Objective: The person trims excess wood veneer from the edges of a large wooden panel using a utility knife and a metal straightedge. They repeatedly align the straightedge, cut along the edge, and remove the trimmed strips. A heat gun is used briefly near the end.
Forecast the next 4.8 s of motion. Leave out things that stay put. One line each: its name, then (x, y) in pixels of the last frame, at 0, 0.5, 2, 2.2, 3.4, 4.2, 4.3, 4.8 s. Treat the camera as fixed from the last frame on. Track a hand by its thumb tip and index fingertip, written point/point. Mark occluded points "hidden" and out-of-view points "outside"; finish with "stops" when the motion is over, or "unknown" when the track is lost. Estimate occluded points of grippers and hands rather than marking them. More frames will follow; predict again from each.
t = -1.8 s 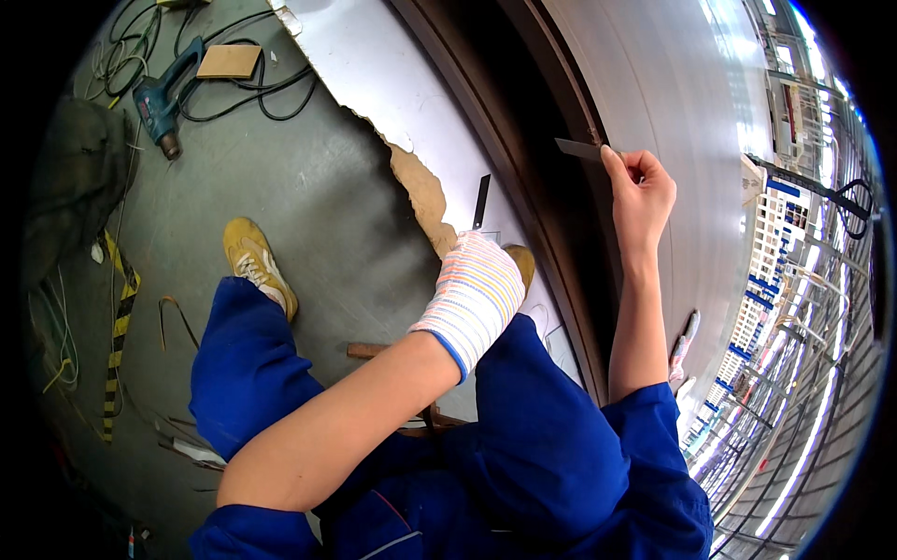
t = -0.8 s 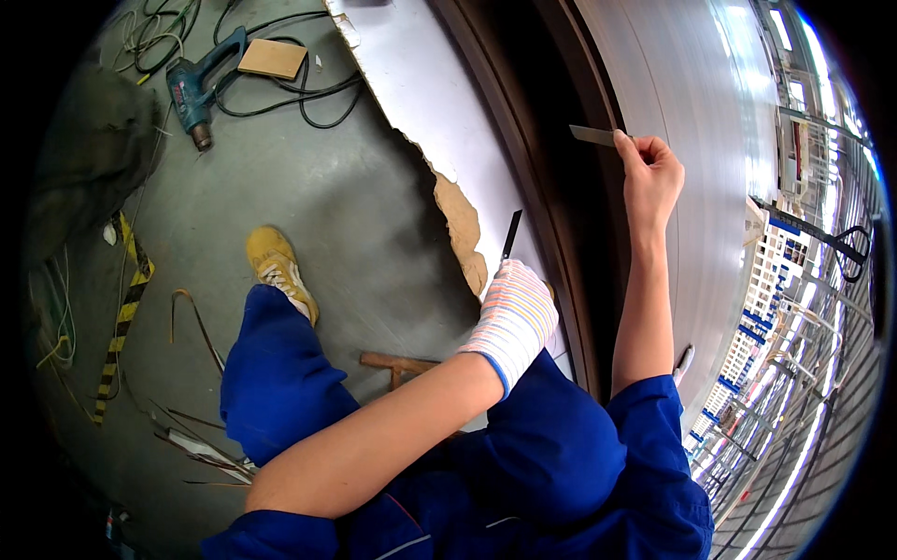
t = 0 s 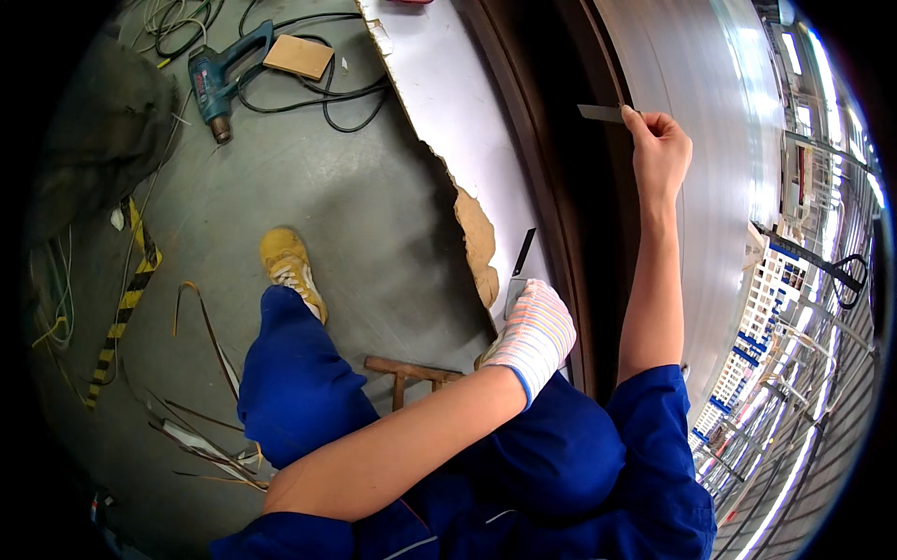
metal utility knife blade: (604, 113) (616, 155) (587, 59) (581, 44) outside outside outside outside
left hand: (543, 326)/(529, 310) (533, 315)/(522, 298) (515, 276)/(504, 266) (513, 282)/(508, 269) (515, 259)/(505, 246) (519, 267)/(519, 258) (519, 263)/(517, 254) (522, 254)/(517, 248)
right hand: (628, 109)/(632, 127) (642, 151)/(646, 175) (611, 50)/(620, 74) (606, 35)/(612, 56) outside outside outside outside

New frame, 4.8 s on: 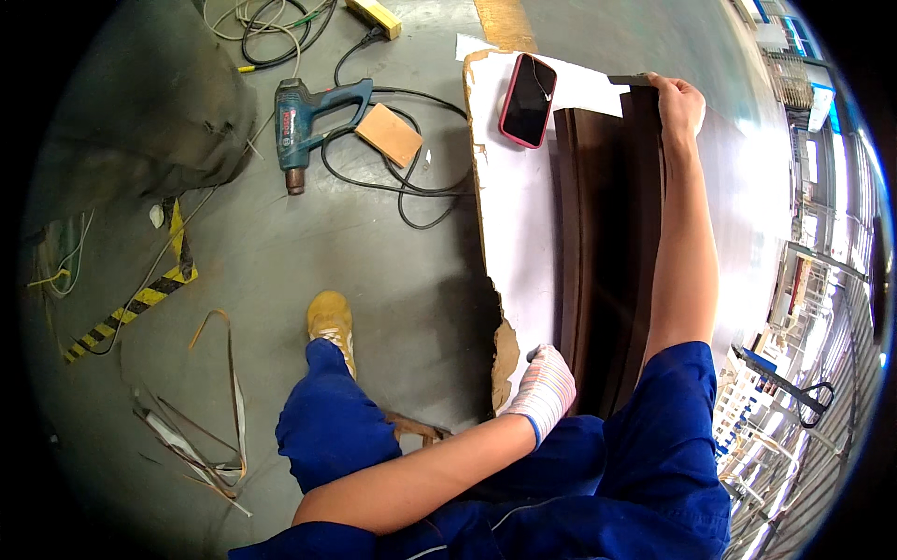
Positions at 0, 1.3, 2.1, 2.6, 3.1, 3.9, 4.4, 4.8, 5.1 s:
metal utility knife blade: (631, 80) (616, 546) (606, 509) (617, 476) (594, 516) (582, 511) (599, 497) (624, 517) (700, 464)
left hand: (543, 395)/(540, 386) (602, 491)/(594, 478) (591, 481)/(582, 471) (597, 442)/(581, 431) (578, 486)/(562, 473) (578, 488)/(554, 475) (589, 472)/(567, 459) (596, 487)/(592, 468) (574, 422)/(573, 410)
right hand: (651, 75)/(655, 84) (619, 508)/(613, 499) (627, 489)/(621, 480) (591, 505)/(595, 486) (578, 507)/(600, 487) (598, 493)/(598, 476) (681, 473)/(671, 460) (627, 497)/(607, 491) (690, 448)/(680, 441)

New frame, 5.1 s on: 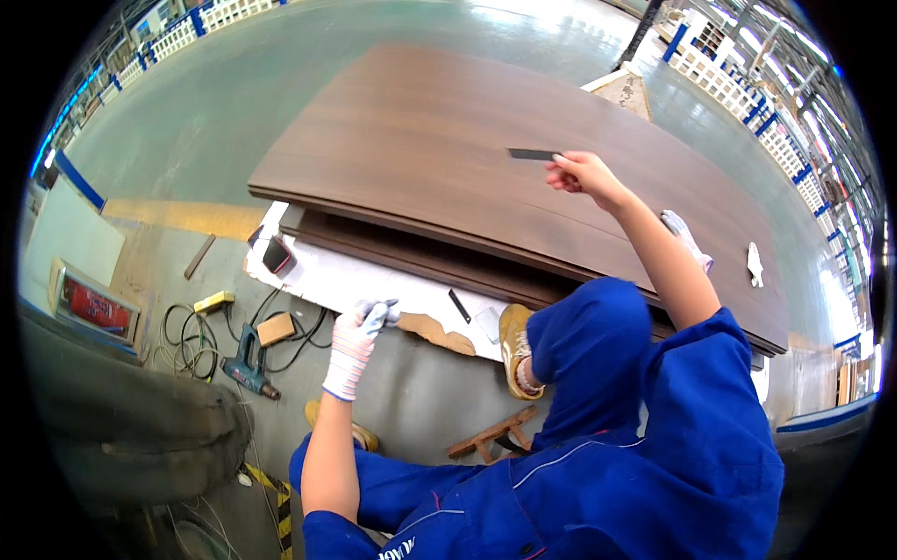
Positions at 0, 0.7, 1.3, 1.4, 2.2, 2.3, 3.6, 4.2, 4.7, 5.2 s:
metal utility knife blade: (535, 154) (602, 236) stops
striped work glove with grey fingers: (684, 238) (684, 238) (679, 235) (670, 228) (661, 304) (655, 305) (594, 280) (557, 277) (558, 274) (467, 256)
left hand: (383, 305)/(391, 301) (384, 375)/(376, 375) (394, 416)/(389, 411) (377, 420)/(372, 414) (421, 414)/(415, 399) (422, 415)/(416, 399) (398, 419)/(393, 417) (429, 406)/(417, 405) (440, 396)/(425, 397) (418, 377)/(400, 376)
right hand: (555, 160)/(548, 173) (697, 276)/(695, 273) (696, 244)/(692, 250) (690, 235)/(686, 240) (652, 302)/(658, 298) (647, 302)/(652, 300) (585, 273)/(593, 271) (549, 265)/(553, 262) (551, 262)/(558, 259) (450, 235)/(457, 228)

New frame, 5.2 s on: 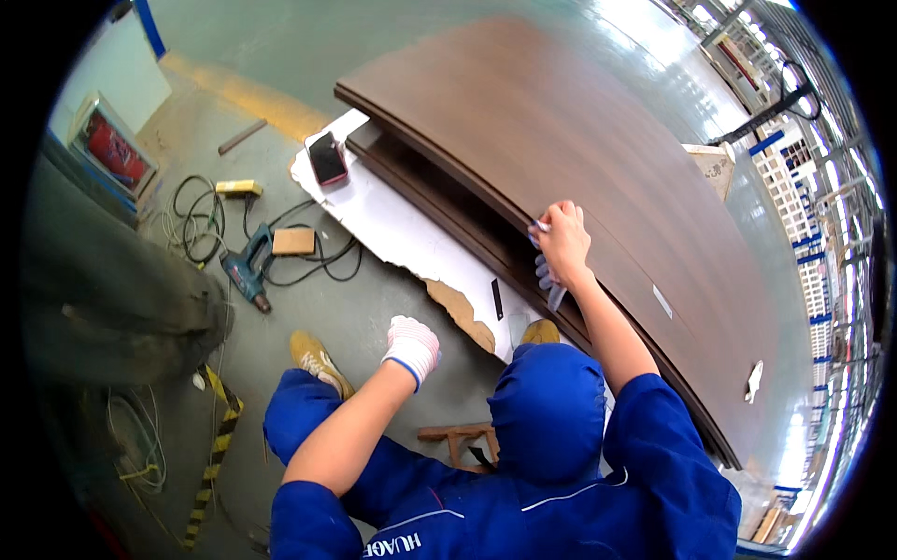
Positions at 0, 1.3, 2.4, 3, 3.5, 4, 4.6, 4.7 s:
striped work glove with grey fingers: (545, 262) (529, 244) (661, 206) stops
striped work glove with grey fingers: hidden hidden (484, 362) (659, 216) (632, 199) stops
left hand: (441, 358)/(421, 349) (445, 348)/(427, 340) (519, 326)/(542, 328) (524, 327)/(532, 322) (525, 366)/(524, 363) (539, 373)/(535, 370) stops
right hand: (534, 233)/(545, 229) (512, 209)/(530, 195) (527, 343)/(511, 332) (697, 227)/(680, 221) (587, 303)/(583, 278) (575, 326)/(567, 304) (570, 315)/(565, 300) (571, 316)/(564, 295)

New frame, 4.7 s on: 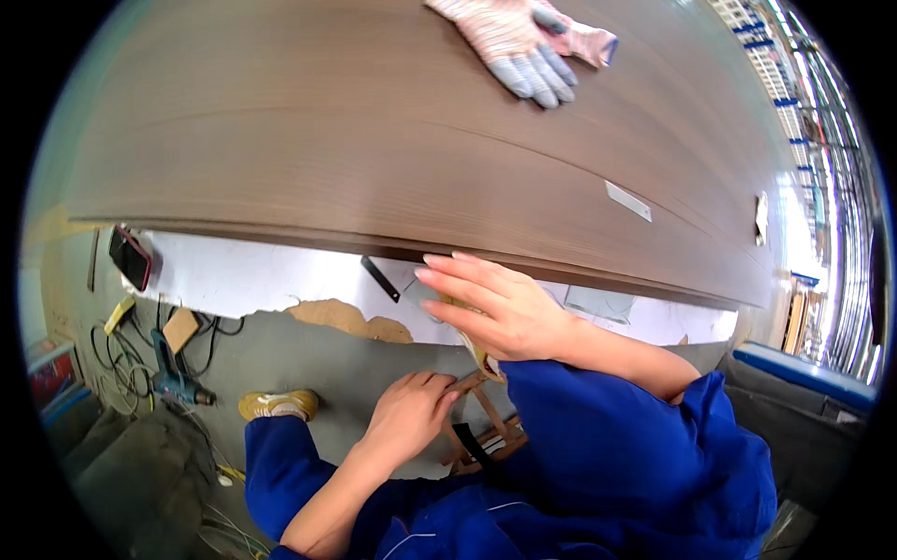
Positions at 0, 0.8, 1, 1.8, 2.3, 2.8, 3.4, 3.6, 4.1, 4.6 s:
left hand: (452, 395)/(450, 384) (424, 269)/(451, 214) (461, 265)/(482, 227) (467, 286)/(499, 262) (537, 302)/(560, 282) (544, 315)/(552, 305) (539, 314)/(543, 309) (532, 314)/(542, 303) (531, 310)/(535, 293) (527, 312)/(536, 297)
right hand: (467, 314)/(436, 300) (567, 294)/(601, 246) (558, 280)/(577, 235) (612, 294)/(629, 266) (602, 303)/(609, 274) (576, 316)/(579, 294) (564, 312)/(561, 303) (563, 312)/(560, 300) (554, 313)/(551, 297) (552, 313)/(550, 297)

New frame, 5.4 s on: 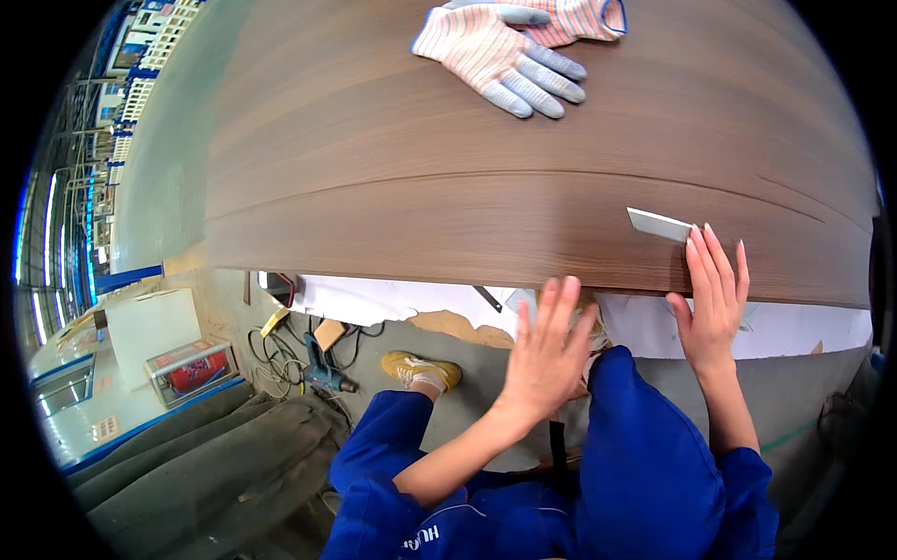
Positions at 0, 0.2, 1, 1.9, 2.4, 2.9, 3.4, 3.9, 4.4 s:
metal utility knife blade: (664, 227) (666, 245) (708, 178) (668, 151) (669, 155) (658, 145) (281, 250) (274, 273) (275, 264)
left hand: (586, 342)/(588, 311) (527, 327)/(527, 305) (420, 302)/(405, 284) (322, 272)/(279, 266) (307, 294)/(270, 276) (298, 297)/(271, 259) (250, 293)/(267, 279) (273, 274)/(283, 282) (276, 268)/(281, 272)
right hand: (670, 285)/(692, 241) (678, 293)/(689, 273) (742, 196)/(729, 185) (710, 169)/(696, 162) (710, 172)/(695, 163) (699, 160)/(686, 152) (286, 221)/(296, 225) (276, 244)/(278, 238) (283, 247)/(278, 241)

